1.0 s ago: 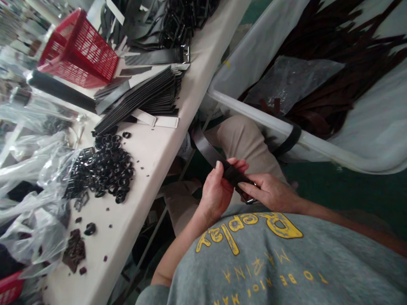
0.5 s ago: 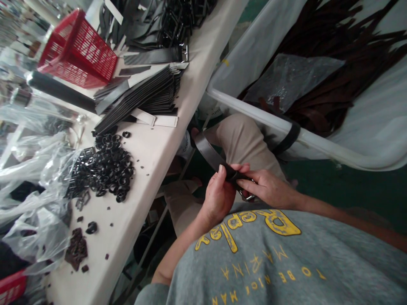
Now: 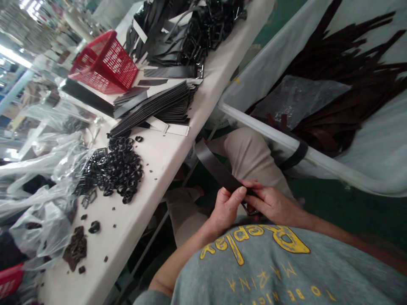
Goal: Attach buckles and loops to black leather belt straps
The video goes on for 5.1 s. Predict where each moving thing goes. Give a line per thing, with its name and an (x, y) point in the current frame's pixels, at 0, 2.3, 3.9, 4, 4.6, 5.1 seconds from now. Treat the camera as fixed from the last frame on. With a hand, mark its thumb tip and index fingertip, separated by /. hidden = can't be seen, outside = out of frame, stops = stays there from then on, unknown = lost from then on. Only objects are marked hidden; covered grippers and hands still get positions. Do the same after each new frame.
black leather strap: hidden hidden (209, 180) (219, 179) (215, 180) (229, 210)
left hand: (244, 186)/(251, 187) (217, 198)/(219, 190) (163, 197)/(182, 177) (172, 191)/(185, 181) (159, 186)/(176, 192) (197, 207)/(197, 193)

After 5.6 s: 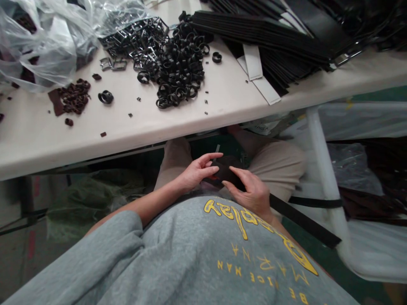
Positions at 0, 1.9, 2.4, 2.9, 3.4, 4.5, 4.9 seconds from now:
black leather strap: (280, 207) hidden hidden (253, 176) (262, 182) (262, 184) (257, 182)
small black keeper loop: hidden (151, 94) (128, 83) (166, 102) (242, 153) (242, 162) (246, 168)
left hand: (221, 169)/(223, 155) (154, 101)/(152, 105) (133, 84)/(131, 93) (157, 92)/(159, 102) (245, 152)/(233, 157) (240, 155)/(245, 157) (248, 168)/(247, 164)

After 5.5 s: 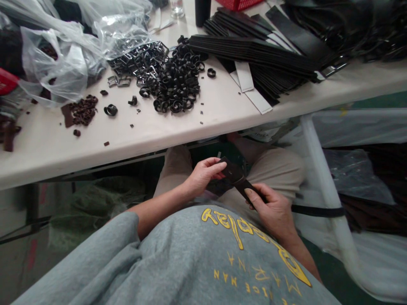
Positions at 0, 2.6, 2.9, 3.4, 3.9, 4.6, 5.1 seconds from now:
black leather strap: (249, 191) hidden (250, 184) (250, 200) (249, 201) (245, 203) (244, 203)
dark metal belt buckle: hidden (143, 85) (224, 164) (232, 177) (243, 175) stops
left hand: (230, 166)/(227, 168) (141, 84)/(147, 87) (224, 156)/(226, 157) (241, 170)/(239, 171) (248, 174)/(243, 172) (242, 176)/(236, 171) (242, 178)/(238, 174)

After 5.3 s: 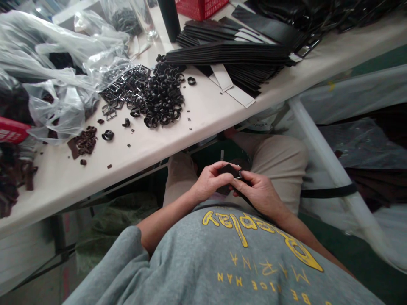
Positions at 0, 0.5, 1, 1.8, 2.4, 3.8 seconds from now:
black leather strap: (245, 197) (245, 193) (246, 196) (244, 196) (252, 197) (322, 163)
dark metal belt buckle: (240, 173) (240, 171) (243, 173) (242, 167) (240, 166) (265, 199)
left hand: (237, 172)/(238, 170) (237, 169)/(236, 165) (240, 172)/(241, 167) (241, 166)/(243, 158) (245, 174)/(245, 148) (271, 206)/(259, 200)
right hand: (227, 181)/(229, 185) (236, 183)/(234, 187) (236, 182)/(235, 187) (234, 176)/(235, 185) (243, 174)/(237, 172) (345, 145)/(330, 142)

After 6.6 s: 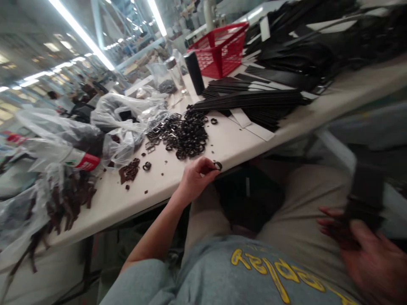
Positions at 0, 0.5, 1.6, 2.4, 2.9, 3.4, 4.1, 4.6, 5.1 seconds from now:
black leather strap: (368, 182) (340, 179) (328, 177) (322, 181) (332, 180) (326, 180) (328, 181) (332, 182) (344, 181)
small black keeper loop: (364, 206) (337, 208) (330, 208) (318, 205) (327, 203) (319, 201) (325, 204) (327, 207) (340, 210)
dark metal belt buckle: hidden (337, 241) (327, 239) (321, 236) (329, 238) (326, 235) (322, 232) (324, 233) (336, 247)
small black keeper loop: (218, 166) (313, 214) (315, 214) (314, 217) (328, 219) (331, 215) (316, 226) (321, 228) (348, 228)
left hand: (217, 171)/(213, 170) (310, 223)/(302, 210) (314, 211)/(301, 208) (307, 211)/(311, 212) (322, 231)/(321, 214) (321, 217)/(319, 211) (323, 238)/(329, 229) (316, 231)/(324, 235) (340, 236)/(317, 207)
right hand: (343, 212)/(329, 211) (331, 232)/(309, 220) (329, 235)/(305, 225) (310, 228)/(299, 234) (314, 223)/(305, 229) (308, 222)/(300, 231) (322, 234)/(304, 231) (328, 233)/(308, 235) (338, 229)/(314, 231)

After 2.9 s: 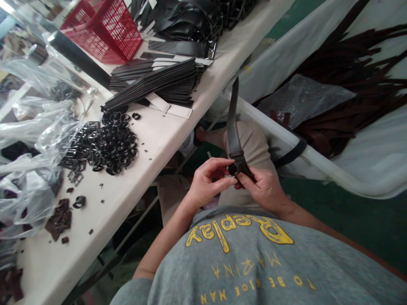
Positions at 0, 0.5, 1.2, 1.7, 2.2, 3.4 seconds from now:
black leather strap: (233, 134) (230, 136) (232, 136) (234, 136) (240, 131) (223, 147)
small black keeper loop: (237, 154) (232, 155) (236, 155) (237, 157) (244, 155) (233, 164)
dark metal belt buckle: (245, 179) (243, 178) (239, 178) (240, 178) (248, 185) (245, 187)
small black keeper loop: (233, 169) (232, 166) (232, 177) (235, 177) (247, 169) (239, 171)
left hand: (236, 178)/(234, 165) (233, 168)/(233, 163) (241, 182)/(242, 173) (236, 180)/(242, 179) (246, 177)/(234, 160) (236, 168)/(239, 165)
right hand: (234, 174)/(233, 180) (230, 176)/(230, 184) (236, 182)/(233, 182) (238, 179)/(235, 184) (244, 172)/(237, 179) (234, 176)/(235, 183)

